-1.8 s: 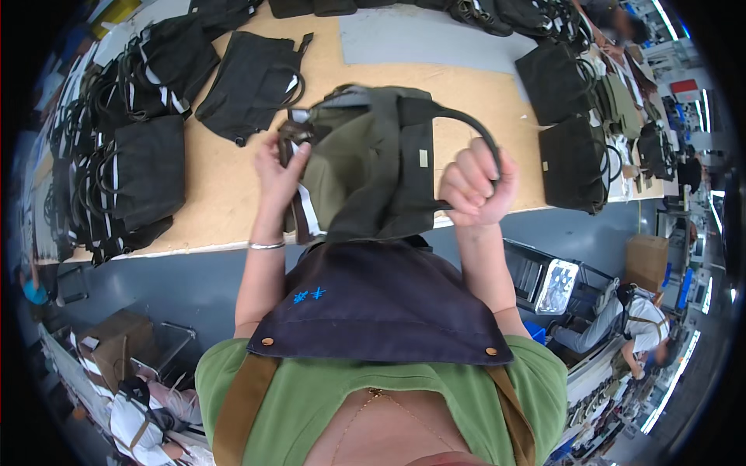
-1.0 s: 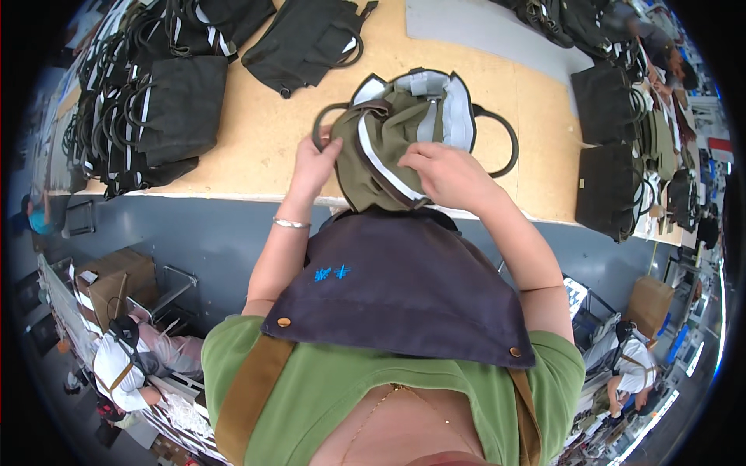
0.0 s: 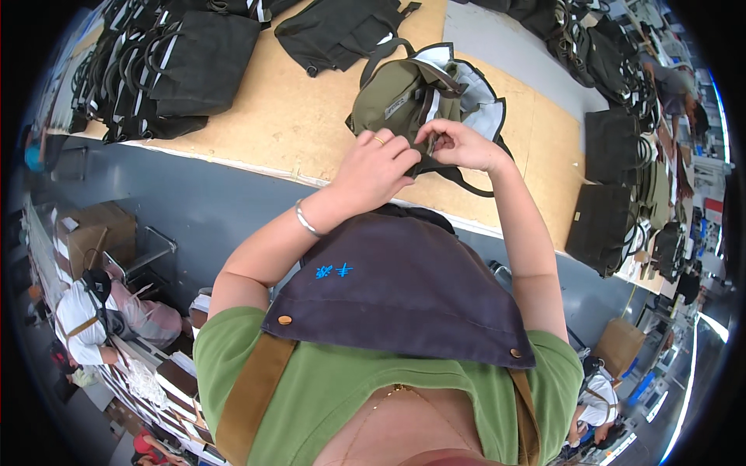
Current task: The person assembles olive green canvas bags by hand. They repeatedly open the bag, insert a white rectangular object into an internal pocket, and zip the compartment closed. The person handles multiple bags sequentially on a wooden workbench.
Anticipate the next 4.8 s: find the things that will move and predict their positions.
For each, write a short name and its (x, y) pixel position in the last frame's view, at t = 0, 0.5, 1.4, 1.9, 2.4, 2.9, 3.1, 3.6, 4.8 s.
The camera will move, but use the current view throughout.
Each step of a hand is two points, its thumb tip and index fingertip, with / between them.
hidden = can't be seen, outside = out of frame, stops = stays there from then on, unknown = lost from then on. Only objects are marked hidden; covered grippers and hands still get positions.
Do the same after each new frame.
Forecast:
olive green canvas tote bag with lining: (422, 114) (423, 111) (423, 124) (418, 138) stops
left hand: (407, 179)/(417, 158) (434, 172)/(435, 165) (442, 183)/(442, 171) (430, 172)/(427, 156) (418, 167)/(410, 152) (425, 164)/(417, 152) (427, 163)/(419, 154) (430, 150)/(421, 146) (420, 164)/(417, 151)
right hand: (436, 158)/(422, 149) (435, 131)/(427, 124) (463, 125)/(449, 119) (442, 135)/(440, 134) (442, 149)/(443, 141) (451, 152)/(441, 146) (452, 147)/(445, 145) (442, 145)/(443, 144) (446, 146)/(438, 141)

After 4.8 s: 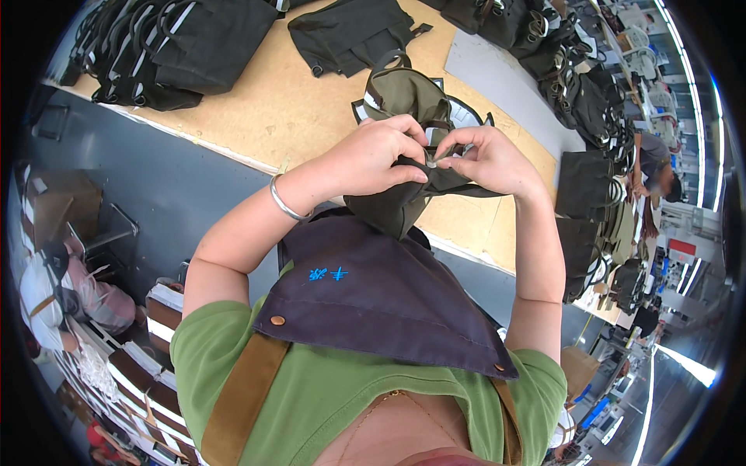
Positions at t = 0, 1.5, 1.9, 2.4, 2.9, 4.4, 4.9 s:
right hand: (444, 166)/(437, 160) (456, 174)/(443, 168) (456, 176)/(443, 170) (454, 173)/(441, 170) (448, 179)/(443, 173) (450, 168)/(447, 158) (452, 133)/(443, 136)

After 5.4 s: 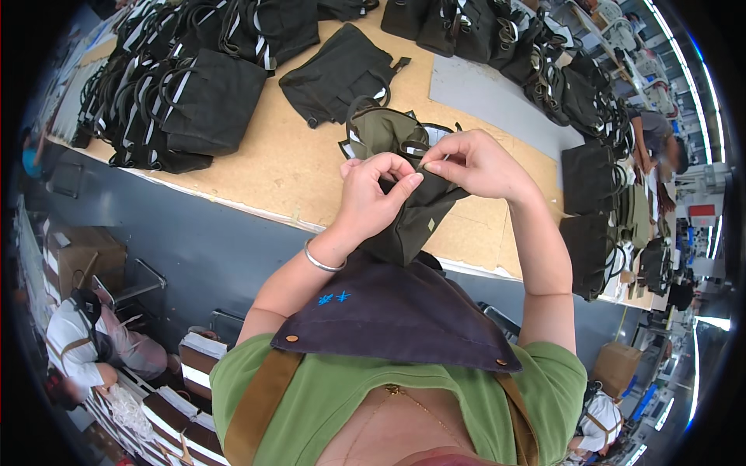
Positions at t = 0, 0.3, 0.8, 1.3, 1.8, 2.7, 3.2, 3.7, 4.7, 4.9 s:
olive green canvas tote bag with lining: (406, 184) (406, 184) (405, 185) (404, 186) (404, 186) (401, 185) (398, 191) (393, 189) (415, 170) (409, 168)
left hand: (416, 177)/(408, 177) (416, 176)/(409, 176) (416, 177)/(409, 178) (417, 184)/(407, 183) (425, 196)/(417, 187) (417, 187)/(413, 188) (417, 187)/(409, 186) (369, 162)/(380, 156) (402, 209)/(414, 199) (381, 214)/(392, 209)
right hand: (431, 169)/(427, 166) (432, 165)/(429, 166) (432, 172)/(428, 168) (427, 177)/(428, 174) (434, 178)/(436, 173) (432, 182)/(435, 174) (432, 178)/(430, 165) (415, 184)/(414, 174) (431, 195)/(439, 195) (428, 193)/(434, 191)

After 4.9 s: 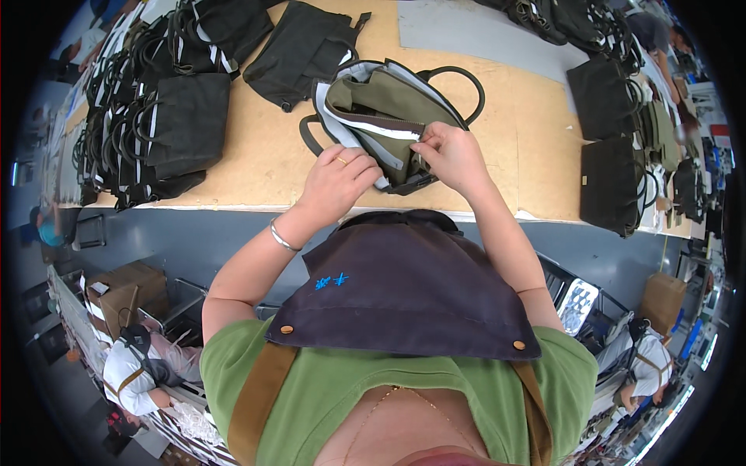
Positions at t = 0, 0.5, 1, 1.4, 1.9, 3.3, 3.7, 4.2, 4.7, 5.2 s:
olive green canvas tote bag with lining: (387, 126) (401, 162) (402, 164) (432, 159) (434, 154) stops
left hand: (369, 181)/(376, 174) (412, 148)/(411, 143) (397, 178)/(398, 174) (420, 171)/(416, 160) (417, 163)/(411, 149) (419, 164)/(417, 154) (428, 149)/(421, 144) (435, 148)/(425, 147) (429, 149)/(420, 147) (419, 145)/(417, 141)
right hand: (416, 147)/(422, 143) (437, 147)/(434, 143) (425, 173)/(429, 166) (436, 169)/(447, 160) (444, 165)/(439, 158) (443, 173)/(438, 169) (448, 160)/(446, 162) (447, 157)/(441, 159) (445, 158)/(439, 162) (425, 169)/(436, 167)

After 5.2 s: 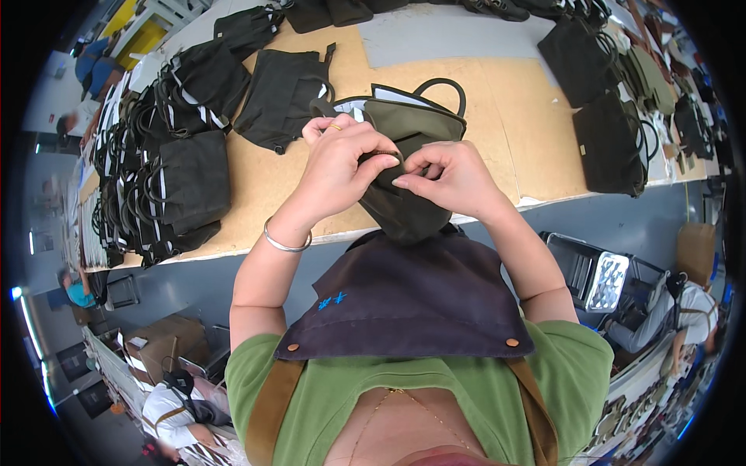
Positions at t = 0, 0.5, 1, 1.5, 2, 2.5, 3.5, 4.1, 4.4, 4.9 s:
olive green canvas tote bag with lining: (406, 163) (410, 162) (381, 170) (372, 174) (372, 178) (369, 177) (362, 187) (381, 132) (381, 147) (411, 147)
left hand: (389, 161)/(387, 157) (388, 166)/(387, 161) (353, 164)/(354, 157) (369, 175)/(367, 170) (370, 184)/(374, 177) (360, 186)/(369, 178) (355, 169)/(356, 168) (380, 202)/(388, 198) (341, 173)/(330, 156) (365, 158)/(361, 127)
right hand: (402, 182)/(413, 177) (403, 186)/(412, 176) (415, 187)/(410, 168) (405, 166)/(403, 165) (403, 169)/(400, 166) (393, 169)/(393, 165) (398, 159)/(387, 156) (423, 192)/(414, 194) (460, 137)/(472, 118) (397, 147)/(351, 137)

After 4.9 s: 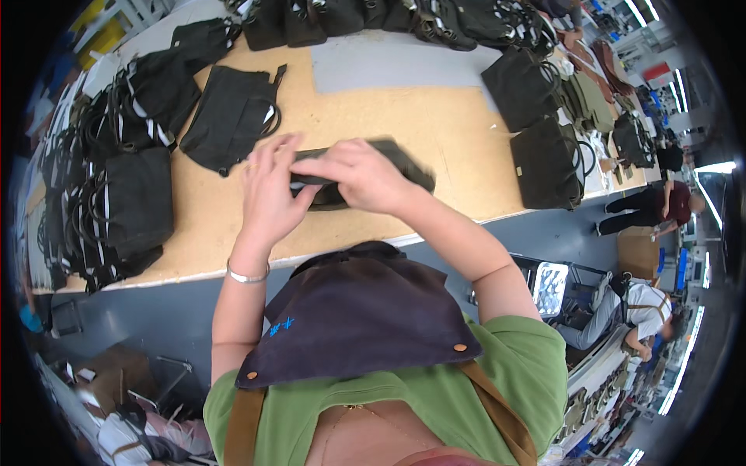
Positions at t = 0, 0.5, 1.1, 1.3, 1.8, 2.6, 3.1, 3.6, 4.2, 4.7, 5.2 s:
olive green canvas tote bag with lining: (359, 175) (337, 187) (335, 185) (333, 183) (337, 185) (333, 183) (326, 190) stops
left hand: (313, 185)/(311, 154) (259, 192)/(263, 185) (326, 210)/(324, 196) (339, 226)/(337, 215) (333, 186)/(339, 185) (361, 244)/(356, 235) (338, 219)/(333, 208) (339, 201)/(328, 194) (334, 197)/(324, 189) (341, 197)/(335, 190) (337, 195)/(335, 191)
right hand: (346, 174)/(303, 165) (440, 174)/(428, 177) (358, 203)/(352, 204) (367, 191)/(363, 187) (370, 205)/(369, 197) (338, 174)/(339, 174) (330, 151)/(335, 149) (346, 161)/(346, 166) (344, 165)/(344, 168) (354, 171)/(345, 174) (348, 172)/(341, 172)

